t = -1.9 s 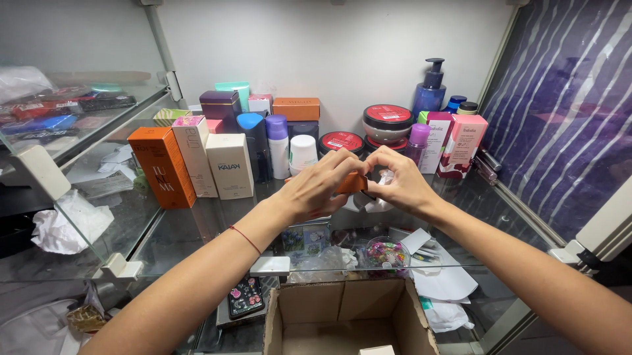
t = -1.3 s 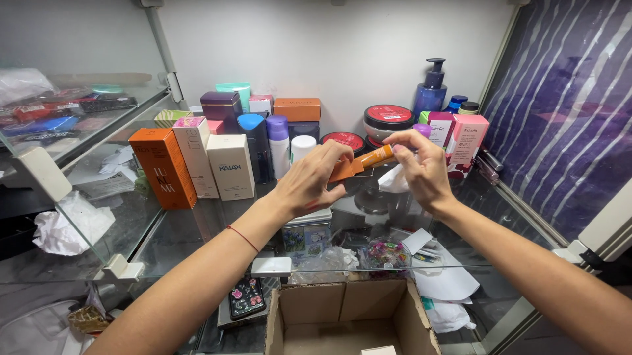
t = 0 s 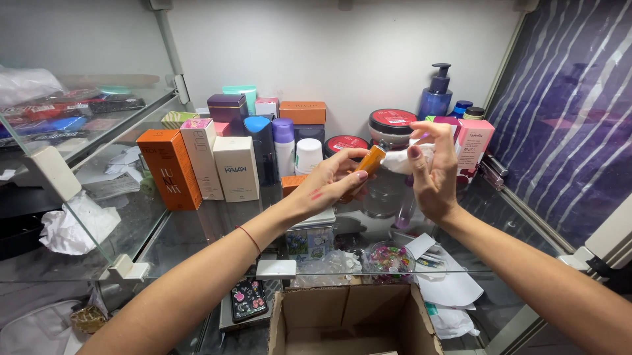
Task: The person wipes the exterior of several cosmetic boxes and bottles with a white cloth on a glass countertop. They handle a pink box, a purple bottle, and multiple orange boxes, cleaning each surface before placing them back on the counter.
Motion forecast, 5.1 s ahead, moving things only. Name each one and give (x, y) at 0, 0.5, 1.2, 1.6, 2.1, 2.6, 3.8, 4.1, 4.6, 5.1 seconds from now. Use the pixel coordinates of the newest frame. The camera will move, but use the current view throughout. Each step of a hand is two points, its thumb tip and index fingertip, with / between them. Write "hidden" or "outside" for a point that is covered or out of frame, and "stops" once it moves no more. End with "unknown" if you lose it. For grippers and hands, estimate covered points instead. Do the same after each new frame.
orange cream tube: (366, 166) (348, 189) (349, 153) (347, 148) (361, 154) (346, 175) (349, 151) (357, 155) (349, 166) (350, 172)
white wiping cloth: (401, 161) (371, 156) (360, 163) (354, 165) (351, 174) (374, 147) (380, 143) (402, 137) (388, 145) (383, 148)
left hand: (366, 176)/(373, 154) (356, 165)/(368, 152) (344, 149)/(356, 138) (341, 149)/(354, 138) (346, 143)/(358, 146) (351, 149)/(365, 166) (362, 159)/(366, 143) (366, 161)/(373, 146) (368, 189)/(362, 155) (366, 177)/(371, 147)
right hand: (415, 145)/(411, 126) (376, 168)/(359, 168) (368, 185)/(346, 177) (364, 185)/(344, 175) (361, 197)/(338, 188) (372, 169)/(354, 152) (387, 164)/(370, 148) (400, 153)/(382, 141) (392, 159)/(369, 148) (393, 158)/(372, 150)

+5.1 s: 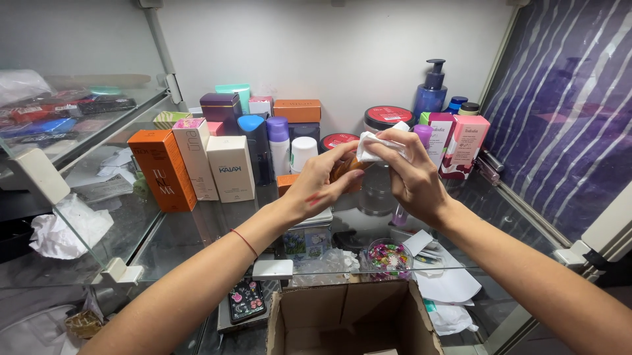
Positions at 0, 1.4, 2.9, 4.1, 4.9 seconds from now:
orange Castanha carton: (290, 183) (339, 182) (339, 167) (345, 168) (347, 176)
orange cream tube: (347, 169) (381, 136) (375, 150) hidden hidden
white wiping cloth: (379, 144) (398, 162) (391, 169) (382, 198) (388, 134)
left hand: (363, 174)/(367, 144) (350, 182)/(345, 156) (356, 177)/(361, 150) (355, 181)/(362, 148) (357, 163)/(351, 137)
right hand: (390, 154)/(368, 146) (414, 144)/(421, 124) (396, 154)/(396, 131) (375, 161)/(361, 153) (401, 143)/(395, 136)

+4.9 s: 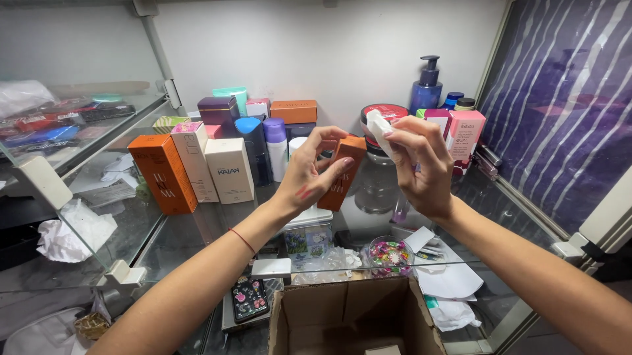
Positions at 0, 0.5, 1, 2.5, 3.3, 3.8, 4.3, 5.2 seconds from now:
orange Castanha carton: (342, 174) (351, 171) (336, 180) (329, 165) (344, 168) (385, 168) (433, 148) (424, 145)
white wiping cloth: (381, 131) (369, 139) (357, 141) (339, 156) (372, 198) (429, 197) (467, 169) (420, 347)
left hand: (352, 161)/(346, 135) (355, 166)/(355, 139) (336, 155)/(337, 132) (321, 130)/(344, 140) (360, 171)/(338, 138) (347, 153)/(348, 145) (340, 153)/(348, 155) (343, 158)/(348, 159)
right hand: (394, 139)/(388, 133) (384, 149)/(370, 148) (369, 160)/(349, 156) (357, 182)/(332, 174) (344, 188)/(368, 165) (405, 177)/(393, 130) (450, 151)/(449, 109) outside

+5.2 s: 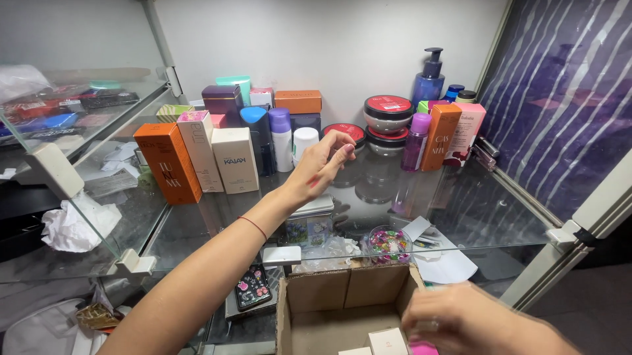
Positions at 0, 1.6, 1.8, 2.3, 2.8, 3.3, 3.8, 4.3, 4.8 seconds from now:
white wiping cloth: (426, 325) hidden (460, 305) (394, 170) (409, 156) (413, 149) (408, 156) stops
slim orange carton: hidden hidden (384, 276) (358, 148) (376, 124) (386, 113) (374, 124) (380, 118) (382, 116)
left hand: (351, 147)/(354, 148) (354, 150)/(356, 153) (347, 140)/(350, 147) (368, 174)/(355, 127) (339, 126)/(333, 129) (352, 152)/(353, 153) (339, 140)/(334, 143) (326, 128)/(329, 136) (329, 142)/(329, 140)
right hand: (408, 338)/(410, 336) outside (425, 283)/(410, 247) (366, 146)/(364, 132) (398, 116)/(397, 104) (408, 107)/(408, 95) (397, 119)/(399, 101) (399, 116)/(403, 98) (398, 116)/(404, 98)

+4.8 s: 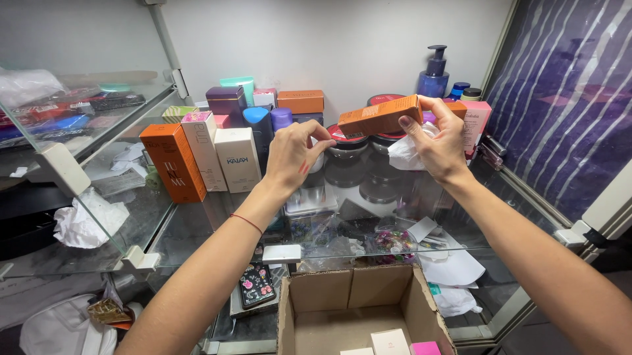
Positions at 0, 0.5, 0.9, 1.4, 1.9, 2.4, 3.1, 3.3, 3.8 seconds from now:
white wiping cloth: (407, 153) (406, 153) (406, 154) (404, 156) (404, 156) (400, 162) (391, 177) (386, 180) (378, 182)
slim orange carton: (380, 116) (378, 118) (378, 119) (375, 124) (375, 123) (389, 126) (366, 148) stops
left hand: (328, 142)/(327, 140) (326, 132)/(333, 135) (336, 143)/(333, 142) (297, 217)/(275, 228) (222, 288)/(189, 295) (370, 173)/(383, 114) (357, 164)/(366, 129) stops
right hand: (396, 116)/(402, 98) (395, 117)/(402, 99) (394, 119)/(402, 98) (395, 122)/(399, 107) (395, 122)/(401, 104) (385, 133)/(392, 111) (373, 142)/(362, 132) (371, 139)/(357, 135) (376, 139)/(365, 144)

